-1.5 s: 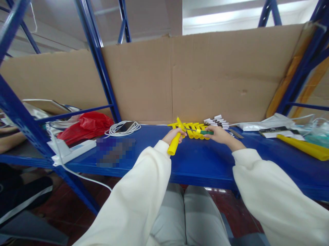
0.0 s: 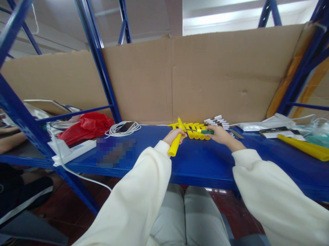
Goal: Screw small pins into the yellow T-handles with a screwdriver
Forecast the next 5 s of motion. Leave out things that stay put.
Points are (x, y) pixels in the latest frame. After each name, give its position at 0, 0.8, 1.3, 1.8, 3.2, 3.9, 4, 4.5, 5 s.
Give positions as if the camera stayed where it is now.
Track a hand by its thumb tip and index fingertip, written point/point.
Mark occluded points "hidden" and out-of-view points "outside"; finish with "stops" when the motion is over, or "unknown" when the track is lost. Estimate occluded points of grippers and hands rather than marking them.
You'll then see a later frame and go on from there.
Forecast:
right hand: (204, 134)/(202, 131) (203, 134)/(203, 133) (206, 137)/(205, 132) (206, 136)/(205, 135) stops

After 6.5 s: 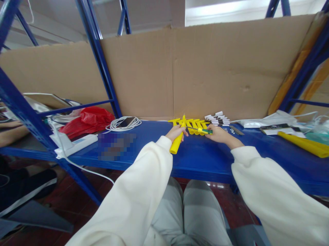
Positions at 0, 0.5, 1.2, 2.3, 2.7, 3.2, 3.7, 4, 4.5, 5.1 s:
green and yellow screwdriver: (203, 131) (203, 131) (203, 131) (203, 132) (203, 133) (203, 133) (203, 133) (203, 133) (203, 133) (199, 137)
right hand: (207, 135)/(206, 132) (207, 135)/(206, 132) (207, 135)/(206, 133) (208, 136)/(207, 135) (209, 136)/(207, 135) (208, 136)/(206, 135) (208, 137)/(207, 135) (208, 137)/(207, 136) (208, 138)/(206, 135) (197, 137)/(198, 136)

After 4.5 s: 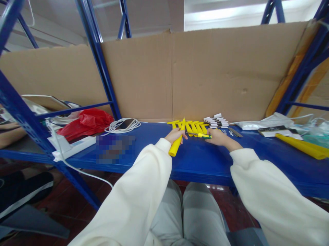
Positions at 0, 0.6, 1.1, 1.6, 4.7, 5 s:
yellow plastic T-handle: (178, 140) (181, 141) (185, 144) (185, 143) (180, 137) (180, 137)
left hand: (184, 134)/(187, 135) (189, 137)/(192, 134) (193, 140)/(194, 131) (192, 139)/(192, 130) (184, 131)/(184, 118) (184, 132)/(184, 119)
right hand: (207, 139)/(205, 136) (196, 139)/(197, 138) (196, 133)/(195, 134) (198, 132)/(197, 134) unknown

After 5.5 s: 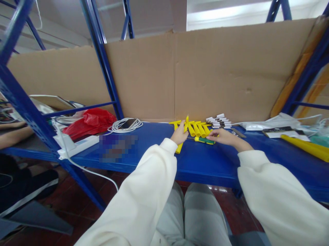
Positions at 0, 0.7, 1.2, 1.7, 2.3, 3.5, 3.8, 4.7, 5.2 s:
green and yellow screwdriver: (203, 140) (205, 129) (205, 129) (205, 129) (206, 130) stops
left hand: (187, 132)/(186, 120) (186, 132)/(182, 123) (188, 135)/(185, 126) (188, 135)/(185, 126) (188, 135)/(185, 126) (188, 137)/(187, 127) stops
right hand: (206, 137)/(208, 139) (210, 132)/(206, 128) (209, 132)/(206, 127) (209, 132)/(206, 127) (209, 133)/(206, 130) (210, 136)/(208, 133) (211, 135)/(210, 131) (208, 136)/(209, 132) (209, 137)/(209, 134)

